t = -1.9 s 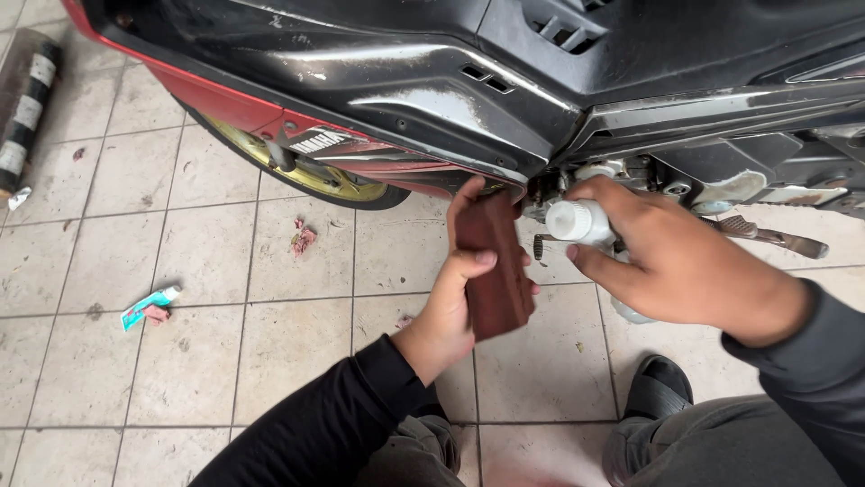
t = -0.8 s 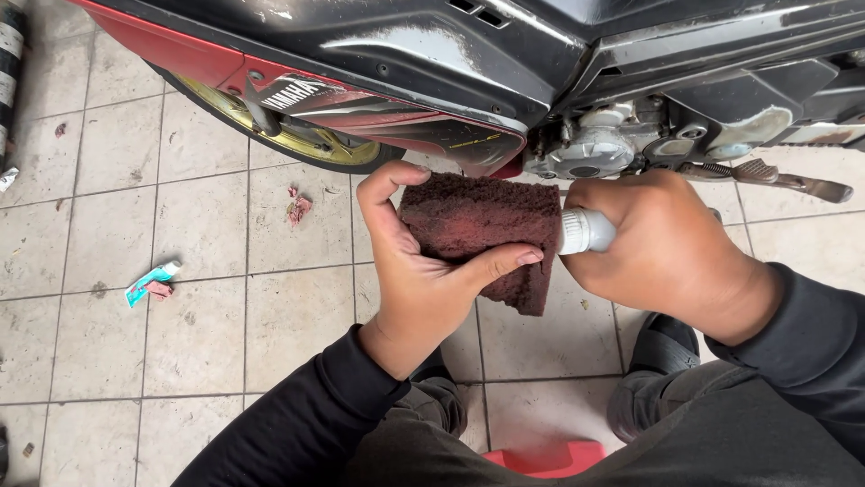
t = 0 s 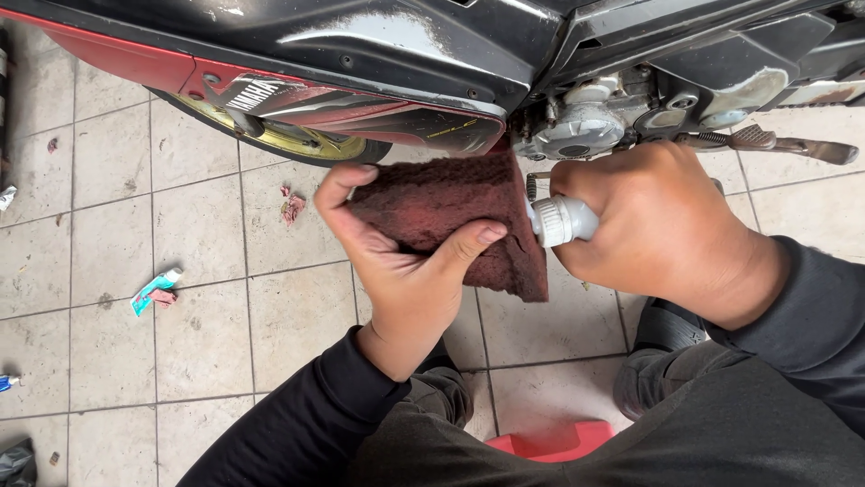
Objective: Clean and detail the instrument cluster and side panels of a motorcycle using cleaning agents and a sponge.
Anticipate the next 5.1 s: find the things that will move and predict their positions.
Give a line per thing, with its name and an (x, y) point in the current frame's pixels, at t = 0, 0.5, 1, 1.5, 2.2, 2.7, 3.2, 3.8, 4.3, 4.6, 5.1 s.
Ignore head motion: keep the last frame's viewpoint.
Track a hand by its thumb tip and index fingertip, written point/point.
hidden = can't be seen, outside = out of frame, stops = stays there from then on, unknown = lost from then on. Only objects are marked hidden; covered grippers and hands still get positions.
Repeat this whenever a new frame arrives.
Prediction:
dark red sponge: (457, 216) (434, 207) (432, 241) (485, 284) (545, 229) (598, 205) (581, 236) (571, 258) (566, 287) (591, 203) (562, 254)
translucent white plastic bottle: (608, 216) (630, 211) (532, 285) (589, 310) (560, 295) (517, 272) stops
left hand: (496, 229)/(385, 177) (475, 214)/(352, 182) (399, 185)/(386, 130) (456, 234)/(472, 210) (554, 265)/(548, 212) (522, 249)/(484, 197) (543, 253)/(503, 212) (536, 261)/(526, 241) (545, 279)/(549, 249) (504, 236)/(480, 222) (541, 261)/(545, 250)
right hand: (576, 234)/(558, 190) (578, 234)/(558, 217) (535, 300)/(527, 280) (544, 327)/(513, 314) (607, 252)/(606, 184) (681, 196)/(728, 160) (636, 221)/(658, 189) (624, 231)/(635, 199) (602, 253)/(589, 233) (662, 187)/(697, 161) (603, 243)/(596, 224)

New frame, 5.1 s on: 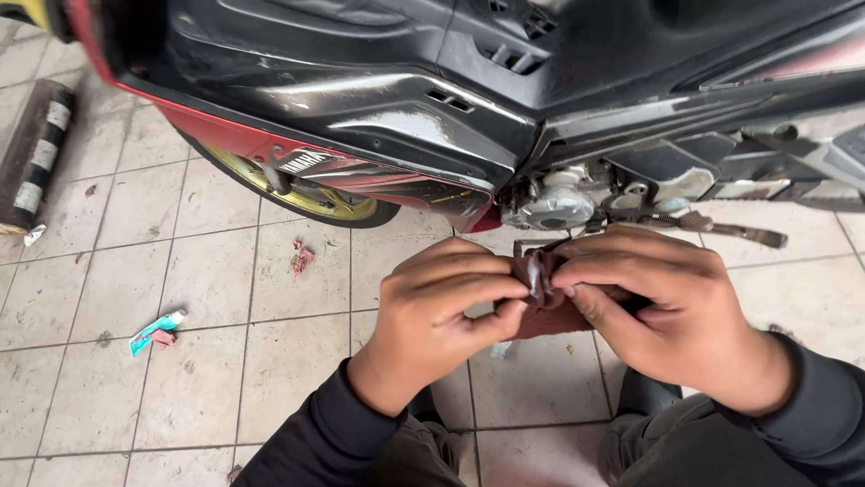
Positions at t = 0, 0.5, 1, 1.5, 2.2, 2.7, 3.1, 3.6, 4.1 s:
dark red sponge: (543, 295) (533, 160) (439, 41) outside (211, 64) (204, 66) (194, 90) (219, 74) (228, 80)
left hand: (527, 299)/(529, 288) (475, 204)/(461, 211) (415, 238)/(454, 260) (317, 237)/(381, 235) (52, 137)/(97, 26) (45, 143)/(104, 17) (26, 156)/(125, 26) (20, 163)/(123, 40) (48, 159)/(143, 50)
right hand: (577, 289)/(571, 273) (539, 180)/(566, 100) (407, 53)/outside outside (222, 52)/outside (230, 62)/(189, 8) (219, 101)/(175, 67) (238, 87)/(194, 66) (238, 86)/(224, 47)

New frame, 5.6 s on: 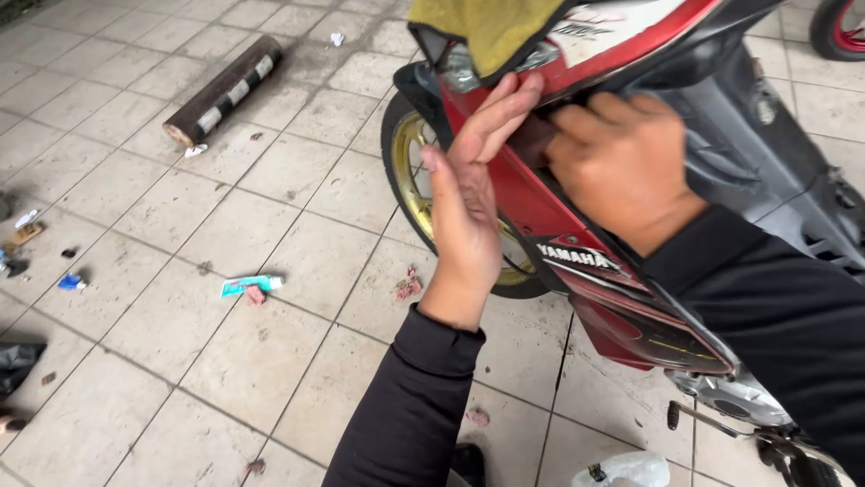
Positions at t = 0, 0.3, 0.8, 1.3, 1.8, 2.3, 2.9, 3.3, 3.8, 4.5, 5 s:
dark red sponge: (535, 141) (536, 137) (544, 138) (652, 182) (692, 251) (683, 286) (720, 331) (674, 293) (695, 263) (747, 291) (658, 200)
left hand: (425, 152)/(532, 110) (423, 155)/(527, 114) (433, 156)/(533, 123) (444, 161)/(532, 119) (449, 160)/(536, 119) (469, 168)/(543, 125) (503, 185)/(538, 143) (657, 265)/(635, 211) (636, 256)/(617, 205) (632, 244)/(612, 209) (571, 234)/(573, 186)
right hand: (559, 160)/(569, 160) (574, 163)/(583, 163) (564, 148)/(571, 143) (678, 198)/(712, 182) (707, 262)/(693, 235) (688, 304)/(678, 280) (724, 363)/(704, 323) (700, 311)/(689, 272) (715, 276)/(720, 253) (749, 286)/(759, 273) (683, 201)/(682, 186)

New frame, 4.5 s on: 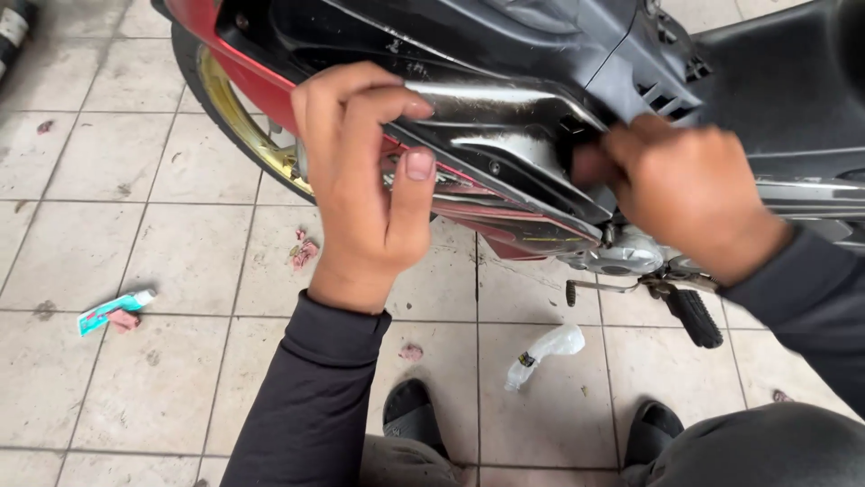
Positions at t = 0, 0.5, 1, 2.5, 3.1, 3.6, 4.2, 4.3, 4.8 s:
dark red sponge: (595, 165) (479, 84) hidden (353, 40) (361, 37) (376, 32) (443, 16) outside outside
left hand: (426, 147)/(416, 107) (343, 152)/(358, 87) (287, 143)/(287, 75) (194, 149)/(231, 90) (205, 133)/(243, 67) (232, 133)/(254, 44) (236, 136)/(274, 53) (241, 135)/(284, 54) (240, 135)/(287, 54)
right hand: (595, 159)/(601, 143) (505, 79)/(497, 60) unknown

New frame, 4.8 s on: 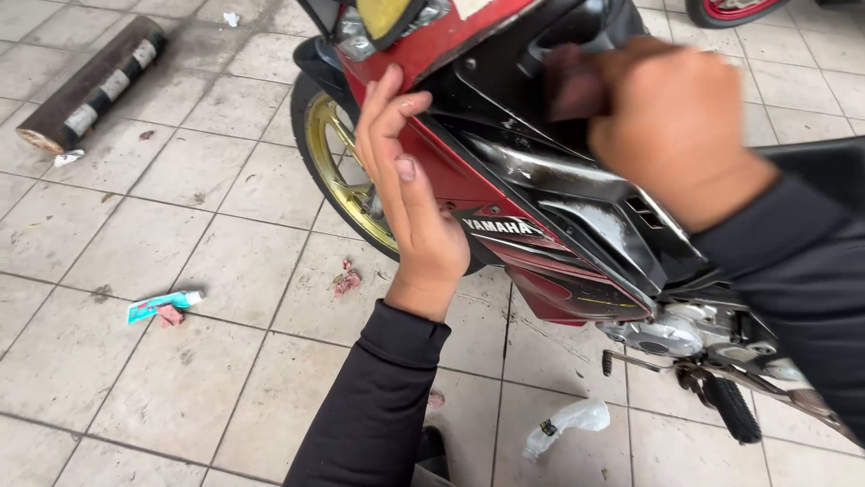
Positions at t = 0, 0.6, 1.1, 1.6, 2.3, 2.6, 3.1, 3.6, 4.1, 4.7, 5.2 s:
dark red sponge: (574, 84) (562, 67) (558, 84) (508, 86) (561, 119) (520, 88) (653, 122) (663, 136) (634, 127) (635, 92) (558, 77)
left hand: (398, 159)/(429, 106) (403, 159)/(437, 108) (411, 159)/(444, 107) (427, 161)/(431, 105) (404, 157)/(406, 98) (420, 167)/(424, 111) (432, 175)/(443, 120) (444, 187)/(446, 129) (470, 171)/(444, 107) (475, 174)/(452, 113) (471, 174)/(450, 114)
right hand: (595, 94)/(586, 72) (575, 87)/(582, 68) (587, 90)/(571, 57) (554, 105)/(533, 53) (594, 137)/(578, 96) (558, 105)/(537, 64) (659, 126)/(657, 113) (660, 138)/(653, 126) (628, 134)/(652, 127) (653, 110)/(663, 101) (572, 92)/(571, 60)

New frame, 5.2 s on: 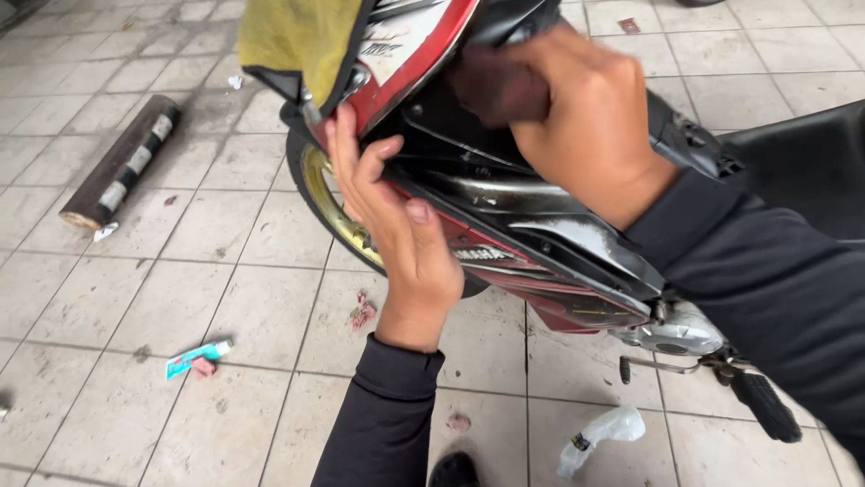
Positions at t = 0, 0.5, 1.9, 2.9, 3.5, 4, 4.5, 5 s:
dark red sponge: (500, 87) (479, 103) (493, 85) (498, 75) (591, 50) outside (551, 7) (515, 19)
left hand: (412, 200)/(396, 142) (406, 198)/(398, 137) (492, 169)/(485, 126) (466, 166)/(460, 150) (453, 179)/(372, 121) (447, 178)/(362, 124) (447, 180)/(380, 126) (435, 188)/(379, 132)
right hand: (518, 98)/(508, 69) (509, 118)/(487, 72) (519, 94)/(506, 78) (507, 92)/(501, 83) (598, 72)/(626, 46) (571, 16)/outside (522, 70)/(501, 24) (527, 52)/(506, 2)

